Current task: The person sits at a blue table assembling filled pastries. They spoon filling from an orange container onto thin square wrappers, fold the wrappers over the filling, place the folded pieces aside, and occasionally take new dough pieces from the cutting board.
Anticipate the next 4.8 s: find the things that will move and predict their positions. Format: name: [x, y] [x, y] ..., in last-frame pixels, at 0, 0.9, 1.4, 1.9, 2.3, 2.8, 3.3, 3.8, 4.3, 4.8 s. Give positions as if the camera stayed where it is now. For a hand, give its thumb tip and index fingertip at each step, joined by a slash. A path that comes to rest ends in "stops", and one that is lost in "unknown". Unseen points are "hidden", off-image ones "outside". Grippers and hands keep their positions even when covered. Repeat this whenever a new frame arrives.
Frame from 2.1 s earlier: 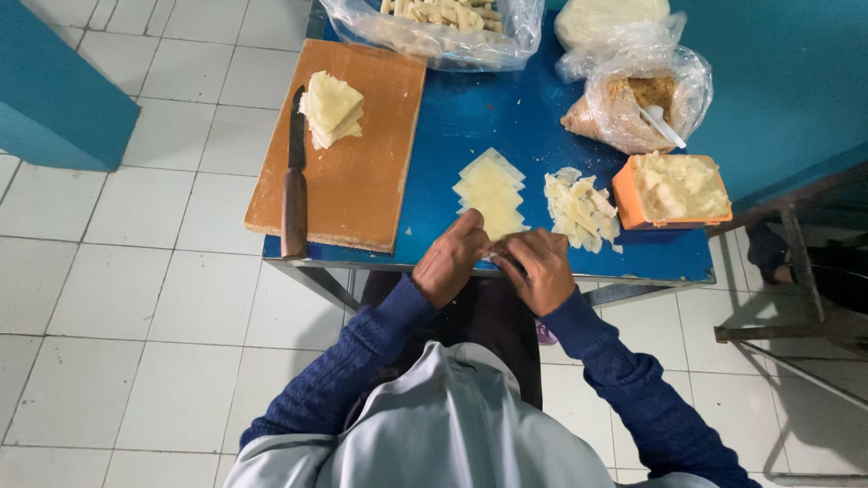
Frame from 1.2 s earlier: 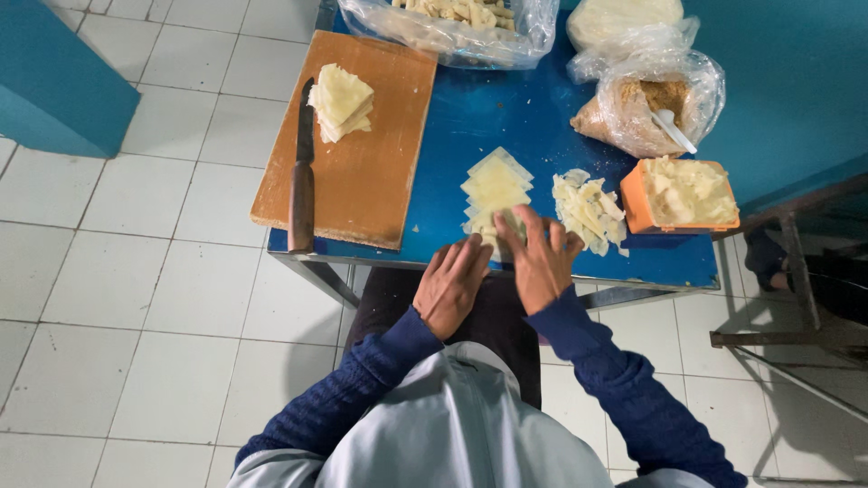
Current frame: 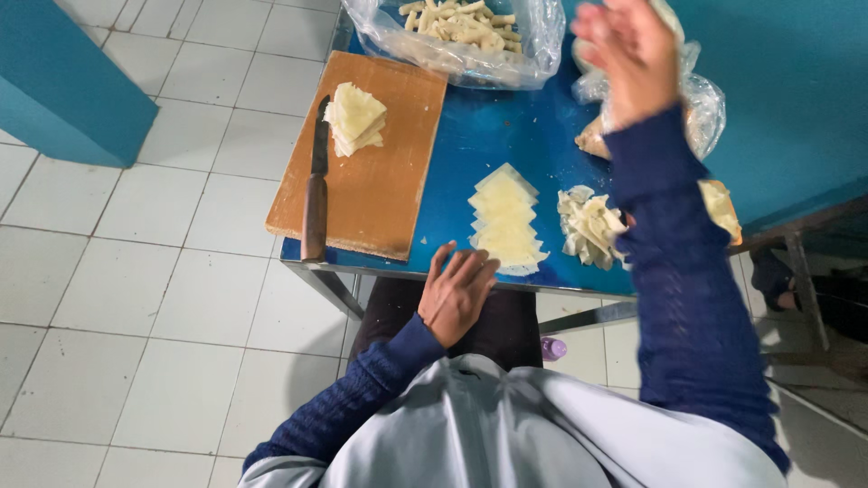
white plastic spoon: hidden [661, 143] [668, 133] [675, 120] [675, 169] [537, 261] [535, 262] [698, 126] [676, 151] [676, 151]
left hand: [491, 283]/[496, 261] [478, 257]/[471, 246] [476, 255]/[473, 251] [478, 251]/[477, 253] [478, 250]/[477, 246] [484, 257]/[482, 243] [488, 260]/[490, 240] [488, 274]/[493, 244] stops
right hand: [601, 18]/outside [681, 143]/[690, 151] [673, 123]/[679, 129] [700, 122]/[698, 124] [691, 175]/[688, 189] [555, 270]/[559, 268] [562, 276]/[559, 276] [721, 158]/[713, 156] [535, 275]/[546, 263] [535, 268]/[526, 255]

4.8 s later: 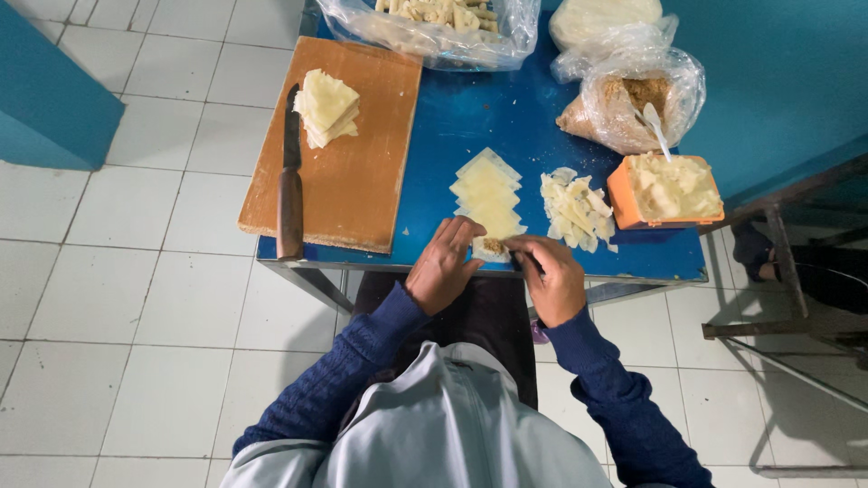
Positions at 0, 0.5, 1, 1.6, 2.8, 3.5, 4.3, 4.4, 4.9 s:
thin pale pastry wrapper: [491, 248] [489, 247] [493, 242] [487, 245] [491, 242] [489, 241] [500, 198] [516, 187] hidden
left hand: [479, 265]/[482, 232] [487, 268]/[484, 236] [484, 246]/[485, 243] [479, 236]/[481, 235] [485, 231]/[481, 230] [485, 224]/[480, 220] [472, 232]/[460, 213] [472, 232]/[462, 210] [468, 233]/[455, 219]
right hand: [521, 253]/[511, 240] [511, 246]/[513, 243] [503, 234]/[505, 230] [501, 252]/[495, 237] [497, 243]/[502, 230] [504, 240]/[501, 226] [504, 201]/[509, 161] [519, 195]/[526, 160] [545, 11]/outside

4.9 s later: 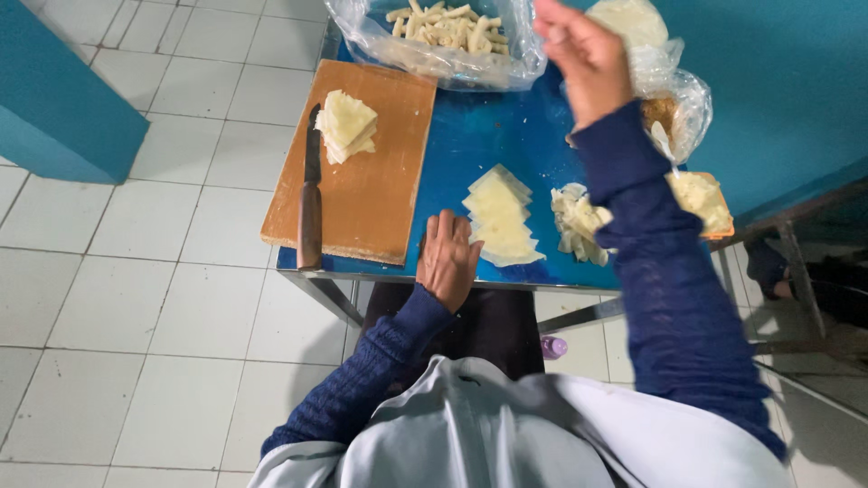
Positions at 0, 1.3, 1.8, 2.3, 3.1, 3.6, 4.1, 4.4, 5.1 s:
white plastic spoon: [660, 137] [665, 111] [618, 176] [524, 253] [669, 113] [655, 135] stops
left hand: [479, 246]/[466, 233] [471, 242]/[474, 240] [469, 242]/[469, 231] [472, 246]/[473, 230] [478, 239]/[477, 241] [486, 241]/[487, 237] [490, 239]/[491, 230] [490, 262]/[491, 235] [495, 241]/[495, 238]
right hand: [554, 35]/[545, 9] [668, 101]/[673, 107] [638, 194]/[631, 185] [541, 262]/[545, 257] [696, 127]/[693, 139] [536, 262]/[541, 251] [528, 262]/[523, 236] [523, 267]/[521, 245] [515, 239]/[514, 232]

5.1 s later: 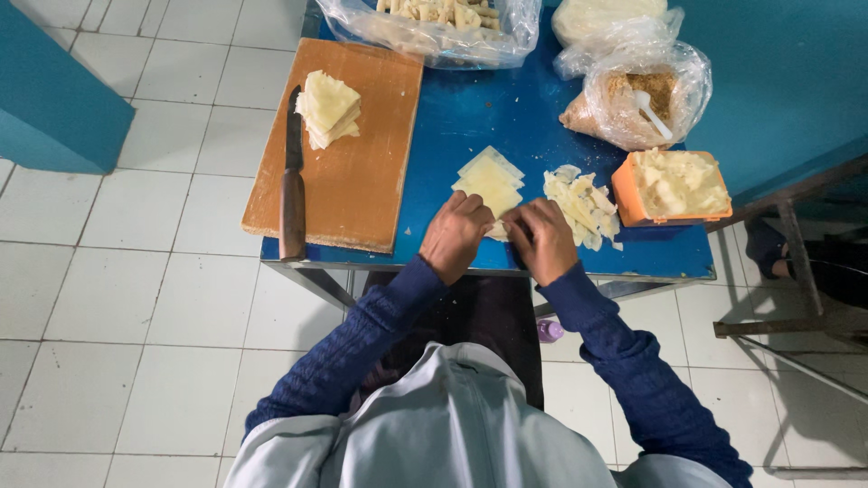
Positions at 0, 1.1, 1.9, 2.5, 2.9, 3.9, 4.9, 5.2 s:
thin pale pastry wrapper: [498, 230] [497, 227] [500, 212] [520, 174] [452, 120] [447, 124] hidden hidden
left hand: [488, 227]/[488, 223] [493, 230]/[488, 222] [474, 231]/[463, 213] [477, 233]/[465, 221] [475, 232]/[464, 219] [475, 232]/[463, 221] [470, 227]/[470, 224] [468, 228]/[471, 219]
right hand: [509, 224]/[508, 217] [504, 227]/[507, 220] [515, 214]/[494, 183] [526, 171]/[528, 133] [544, 8]/outside [446, 107]/[434, 112] [655, 125]/[664, 130] [685, 107]/[693, 107]

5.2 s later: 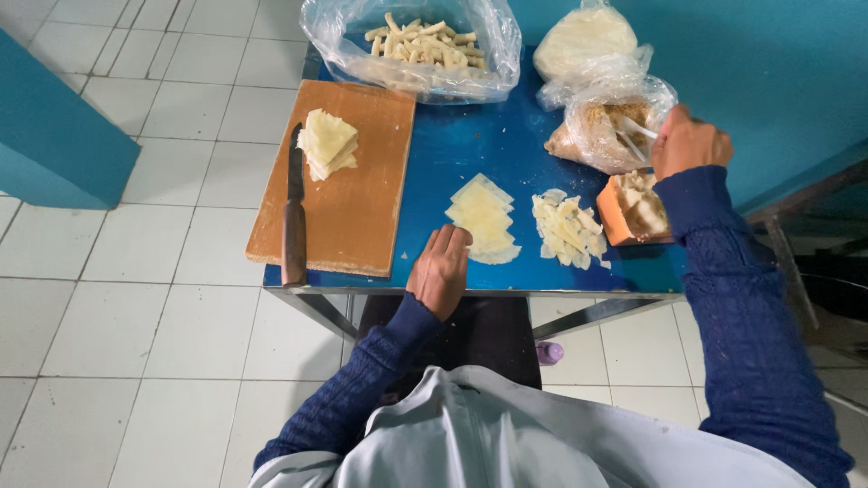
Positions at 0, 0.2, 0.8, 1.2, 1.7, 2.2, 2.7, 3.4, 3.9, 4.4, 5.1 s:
white plastic spoon: [639, 129] [631, 132] [641, 121] [648, 136] [518, 246] [516, 249] [525, 254] [638, 148] stops
left hand: [463, 252]/[465, 242] [463, 252]/[466, 242] [461, 253]/[462, 240] [461, 251]/[462, 236] [463, 246]/[459, 236] [477, 239]/[468, 226] [478, 237]/[470, 225] [475, 238]/[469, 226] [482, 248]/[475, 230] [487, 268]/[486, 241] [482, 236]/[480, 236]
right hand: [663, 133]/[671, 132] [646, 138]/[654, 137] [663, 126]/[668, 130] [674, 152]/[681, 160] [548, 257]/[557, 255] [549, 259]/[555, 263] [557, 267]/[562, 269] [586, 204]/[574, 190] [518, 253]/[519, 242] [509, 257]/[505, 251] [502, 246]/[496, 239]

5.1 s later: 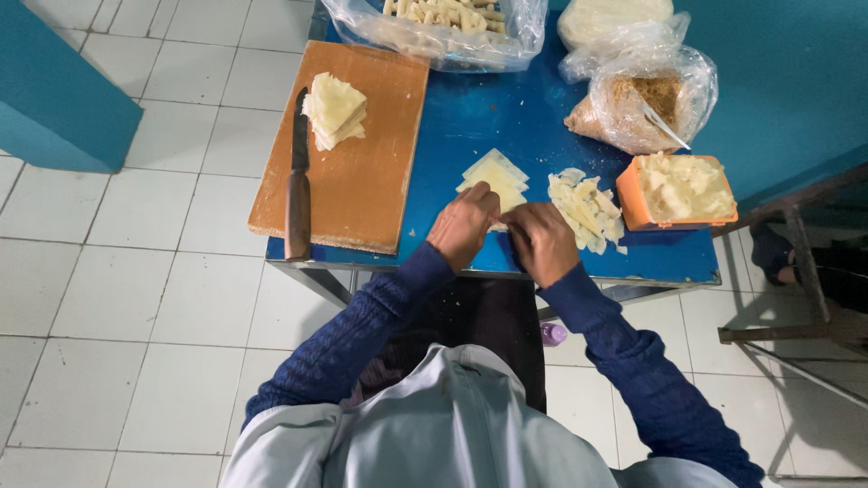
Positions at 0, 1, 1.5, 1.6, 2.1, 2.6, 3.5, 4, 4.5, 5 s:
white plastic spoon: [665, 127] [665, 127] [665, 127] [665, 127] [665, 127] [665, 127] [665, 127] [673, 112] [680, 99] [686, 87]
thin pale pastry wrapper: [499, 222] [498, 222] [495, 221] [496, 219] [498, 223] [495, 220] [498, 189] hidden hidden hidden
left hand: [492, 215]/[490, 214] [490, 215]/[488, 218] [492, 226]/[489, 210] [495, 223]/[490, 205] [494, 227]/[492, 215] [493, 222]/[490, 210] [478, 220]/[465, 200] [476, 217]/[465, 205] stops
right hand: [513, 226]/[507, 218] [506, 224]/[509, 216] [508, 221]/[507, 215] [507, 220]/[507, 213] [506, 218]/[506, 213] [507, 220]/[503, 208] [499, 195]/[496, 149] [656, 13]/[646, 3] [664, 128]/[669, 132] [710, 95]/[713, 94]

